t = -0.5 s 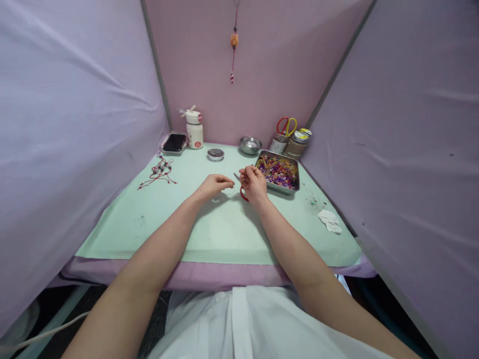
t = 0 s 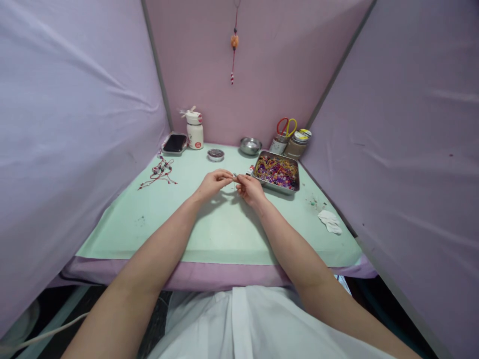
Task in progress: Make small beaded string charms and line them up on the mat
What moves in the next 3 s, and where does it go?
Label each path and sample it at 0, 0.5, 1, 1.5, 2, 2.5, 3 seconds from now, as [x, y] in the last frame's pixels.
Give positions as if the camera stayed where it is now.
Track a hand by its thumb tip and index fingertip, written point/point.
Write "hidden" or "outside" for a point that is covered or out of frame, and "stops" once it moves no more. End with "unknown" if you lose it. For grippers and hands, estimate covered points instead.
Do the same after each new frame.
right hand: [237, 174]/[238, 177] [241, 173]/[243, 173] [235, 173]/[235, 177] [234, 177]/[235, 178] [232, 178]/[234, 178] [229, 181]/[230, 183] [231, 178]/[232, 179]

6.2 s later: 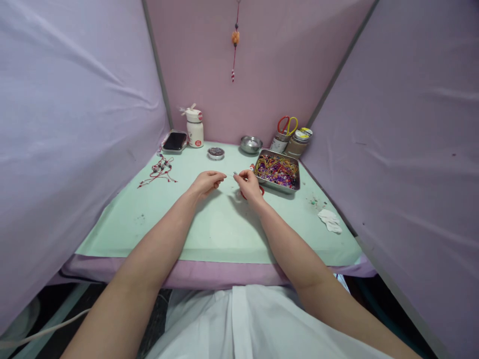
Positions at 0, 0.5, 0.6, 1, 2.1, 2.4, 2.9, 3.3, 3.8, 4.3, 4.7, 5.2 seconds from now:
thin green beaded string: [230, 177] [227, 178] [229, 179] [231, 180] [230, 179] [230, 179] [233, 179] [231, 178] [228, 179] [225, 181] [224, 182] [220, 184]

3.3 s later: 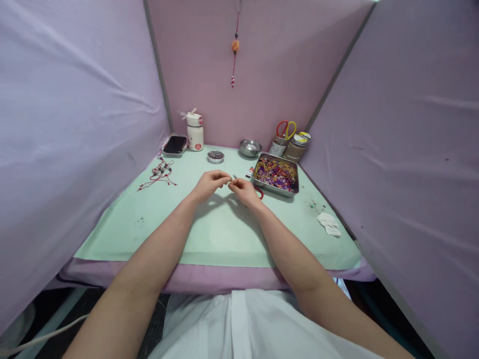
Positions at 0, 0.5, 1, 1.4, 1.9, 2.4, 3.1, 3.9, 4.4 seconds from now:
thin green beaded string: [231, 182] [227, 182] [224, 184] [223, 185] [220, 187] [226, 182] [229, 181] [229, 182] [234, 184]
right hand: [229, 184]/[231, 188] [233, 182]/[231, 180] [231, 189]/[220, 188] [223, 189]/[221, 191] [219, 194]/[218, 194] [229, 184]/[228, 187] [230, 183]/[229, 186] [229, 180]/[232, 186] [235, 177]/[237, 176]

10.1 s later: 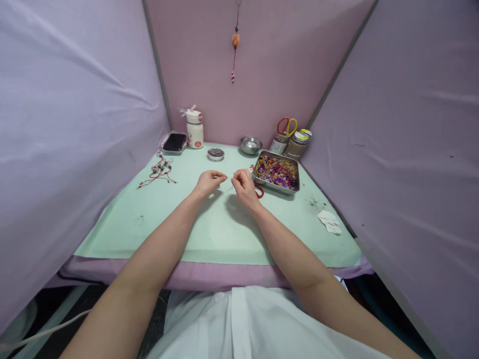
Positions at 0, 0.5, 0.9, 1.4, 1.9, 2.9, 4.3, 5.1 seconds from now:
thin green beaded string: [229, 181] [230, 179] [227, 180] [226, 177] [225, 172] [223, 189] [231, 183] [228, 182]
left hand: [229, 177]/[227, 178] [226, 178]/[225, 178] [228, 174]/[227, 178] [224, 168]/[223, 172] [214, 165]/[214, 168] [209, 190]/[210, 188] [229, 181]/[230, 184] [227, 179]/[228, 181]
right hand: [235, 179]/[236, 182] [239, 174]/[237, 175] [230, 179]/[227, 184] [231, 177]/[230, 184] [244, 171]/[241, 178] [234, 182]/[237, 185] [234, 180]/[232, 178] [240, 196]/[237, 192]

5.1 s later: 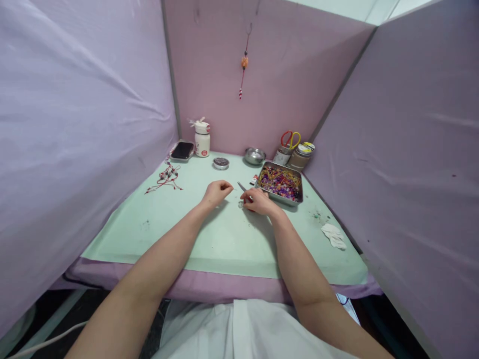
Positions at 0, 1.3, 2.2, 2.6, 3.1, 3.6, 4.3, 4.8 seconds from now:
right hand: [244, 205]/[241, 201] [241, 192]/[240, 191] stops

